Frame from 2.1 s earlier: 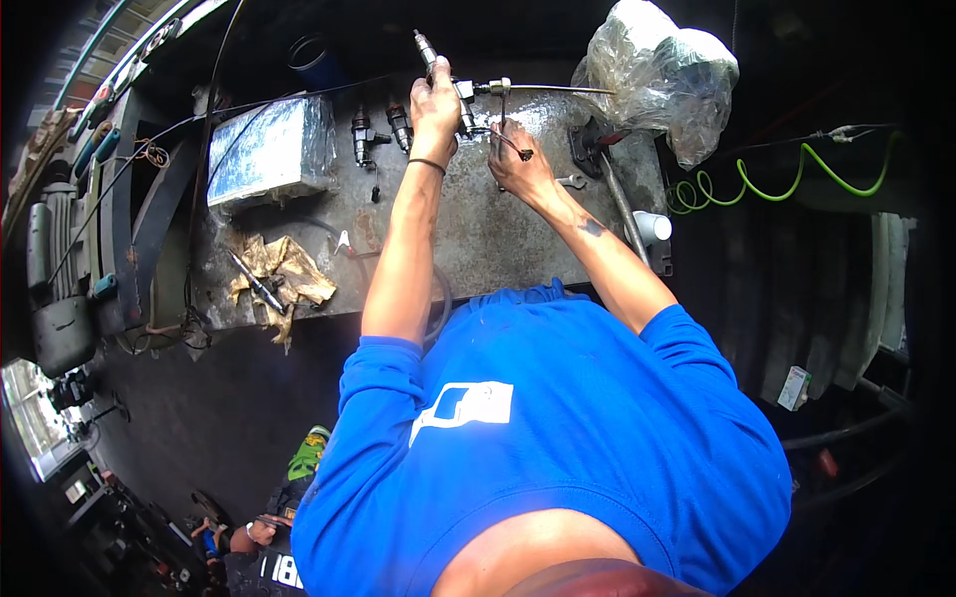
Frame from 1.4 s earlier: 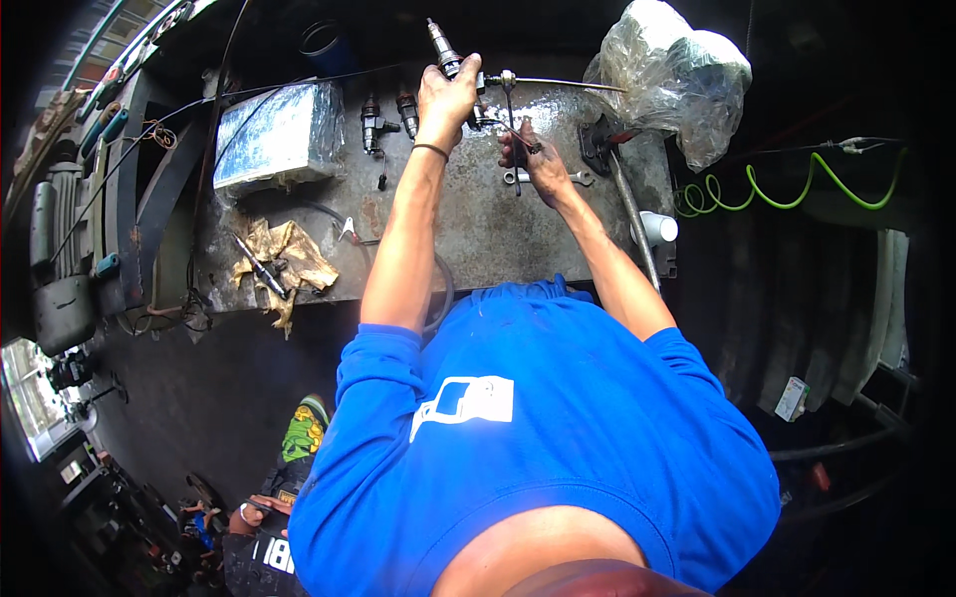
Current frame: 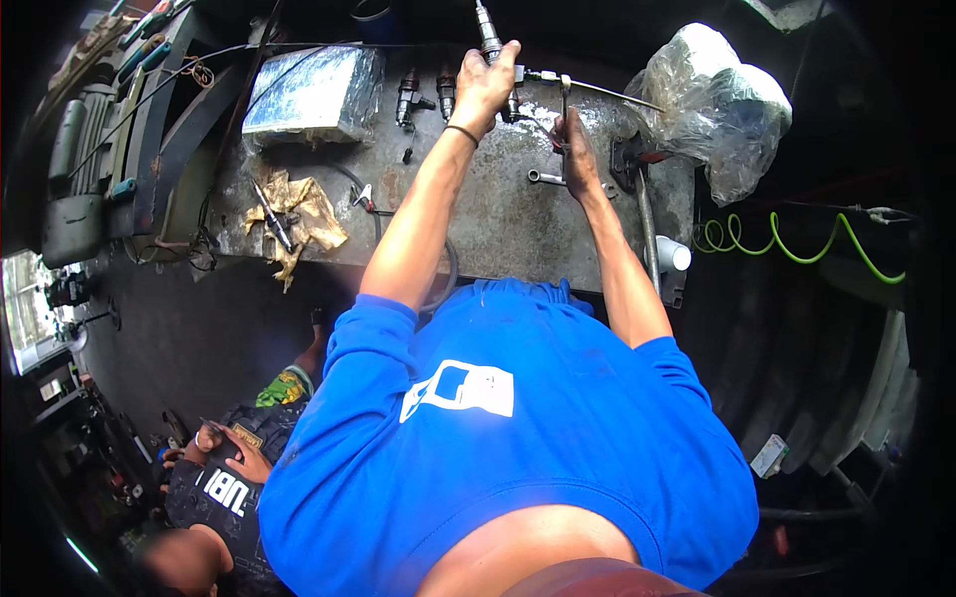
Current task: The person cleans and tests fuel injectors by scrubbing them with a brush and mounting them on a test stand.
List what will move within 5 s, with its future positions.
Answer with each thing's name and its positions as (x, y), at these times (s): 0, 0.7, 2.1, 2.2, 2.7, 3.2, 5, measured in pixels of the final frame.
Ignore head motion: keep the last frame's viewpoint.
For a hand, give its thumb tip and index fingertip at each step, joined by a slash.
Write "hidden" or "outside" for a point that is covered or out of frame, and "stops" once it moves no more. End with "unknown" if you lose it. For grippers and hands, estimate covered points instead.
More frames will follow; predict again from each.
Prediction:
large fuel injector: (496, 60) (485, 59) (488, 59) (491, 60) (492, 59) (484, 68) (518, 73)
dark combination wrench: (565, 128) (549, 132) (541, 130) (544, 131) (544, 130) (551, 125) (637, 139)
black cable with clips: (453, 273) (453, 273) (453, 273) (453, 273) (453, 273) (453, 273) (398, 342)
left hand: (512, 42)/(492, 64) (508, 42)/(502, 72) (513, 56)/(503, 70) (517, 57)/(504, 70) (510, 54)/(499, 69) (459, 40)/(489, 64) (402, 240)/(409, 216)
right hand: (571, 113)/(555, 132) (553, 103)/(542, 119) (540, 109)/(530, 137) (541, 110)/(531, 138) (548, 107)/(536, 137) (565, 112)/(540, 131) (408, 230)/(413, 222)

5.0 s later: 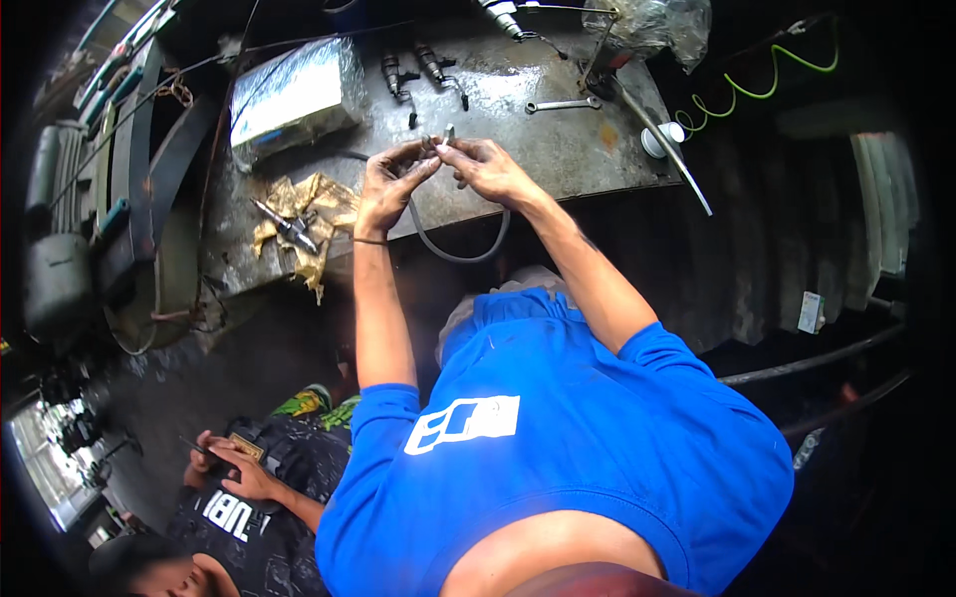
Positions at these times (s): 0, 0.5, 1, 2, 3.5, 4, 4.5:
black cable with clips: (460, 260) (506, 198) (515, 196) (514, 187) (502, 182) stops
left hand: (436, 160)/(436, 141) (516, 70)/(511, 65) (511, 63)/(505, 63) (509, 57)/(514, 55) (500, 50)/(500, 53) (493, 48)/(495, 51) (487, 42)/(489, 53)
right hand: (439, 152)/(438, 156) (519, 88)/(530, 74) (523, 77)/(507, 74) (532, 66)/(512, 64) stops

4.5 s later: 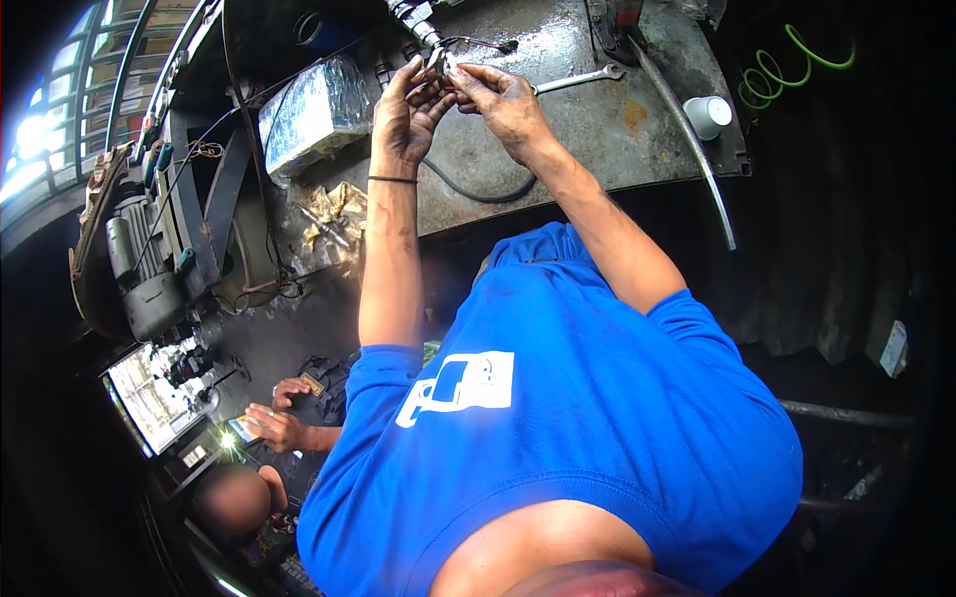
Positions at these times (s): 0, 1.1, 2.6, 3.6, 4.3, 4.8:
metal pump lever: (692, 139) (692, 139) (654, 117) (667, 146) (656, 115) (664, 145)
left hand: (412, 64)/(428, 68) (363, 128)/(380, 132) (329, 165)/(319, 158) (387, 201)/(380, 202) (391, 195)/(385, 197) (387, 203)/(377, 205)
right hand: (457, 75)/(452, 69) (511, 117)/(510, 111) (682, 184)/(709, 172) (663, 224)/(673, 236) (686, 209)/(695, 227) (663, 225)/(676, 232)

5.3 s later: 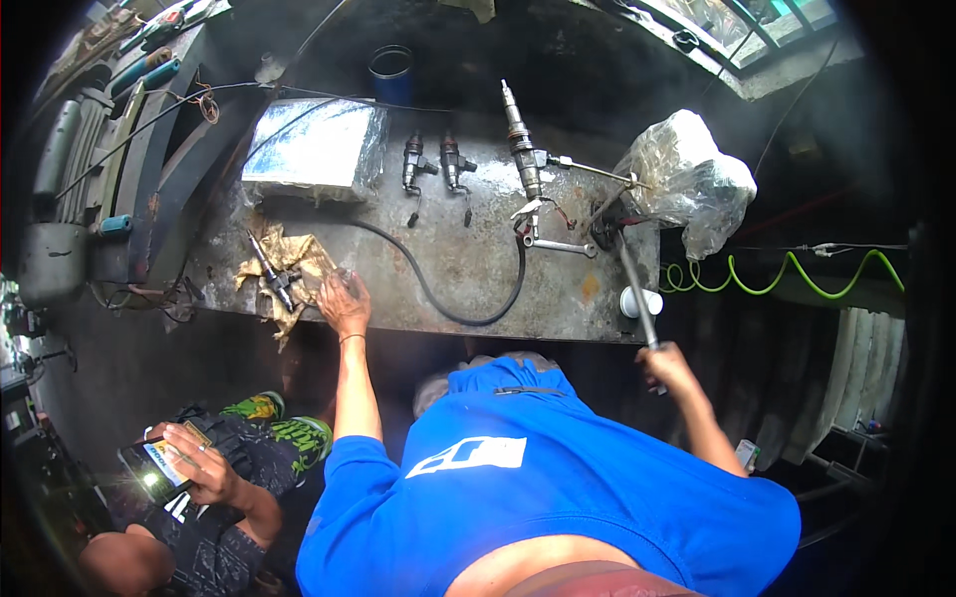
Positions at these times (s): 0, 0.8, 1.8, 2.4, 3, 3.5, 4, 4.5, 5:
metal pump lever: (639, 306) (620, 297) (615, 298) (624, 297) (612, 294) (625, 296) (610, 301) (645, 299) (616, 304)
left hand: (353, 274)/(343, 272) (353, 277)/(335, 276) (351, 275)/(339, 275) (353, 275)/(342, 276) (349, 277)/(338, 277) (352, 273)/(341, 273) (349, 277)/(340, 277) (364, 292)/(354, 292) (373, 318)/(360, 332)
right hand: (639, 354)/(642, 363) (608, 365)/(612, 373) (599, 363)/(610, 363) (614, 366)/(617, 377) (595, 360)/(600, 370) (618, 363)/(622, 373) (594, 363)/(599, 369) (649, 348)/(651, 359) (599, 367)/(605, 374)

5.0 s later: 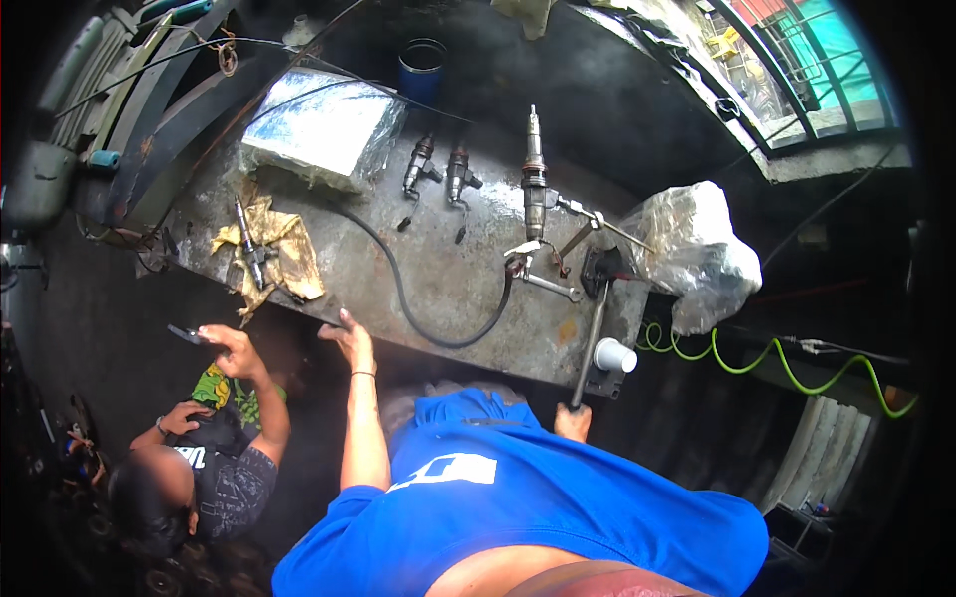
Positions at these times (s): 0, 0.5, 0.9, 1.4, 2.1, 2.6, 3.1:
metal pump lever: (590, 346) (596, 337) (604, 338) (594, 342) (601, 356) (612, 359) (618, 346)
left hand: (344, 311)/(328, 321) (340, 308)/(325, 321) (347, 307)/(331, 318) (344, 311)/(331, 321) (294, 197)/(286, 178) (298, 170)/(295, 154) (294, 167)/(292, 151)
right hand: (560, 405)/(564, 413) (576, 403)/(579, 410) (585, 408)/(587, 418) (561, 403)/(572, 405) (595, 398)/(595, 408) (603, 393)/(604, 402) (611, 385)/(613, 395)

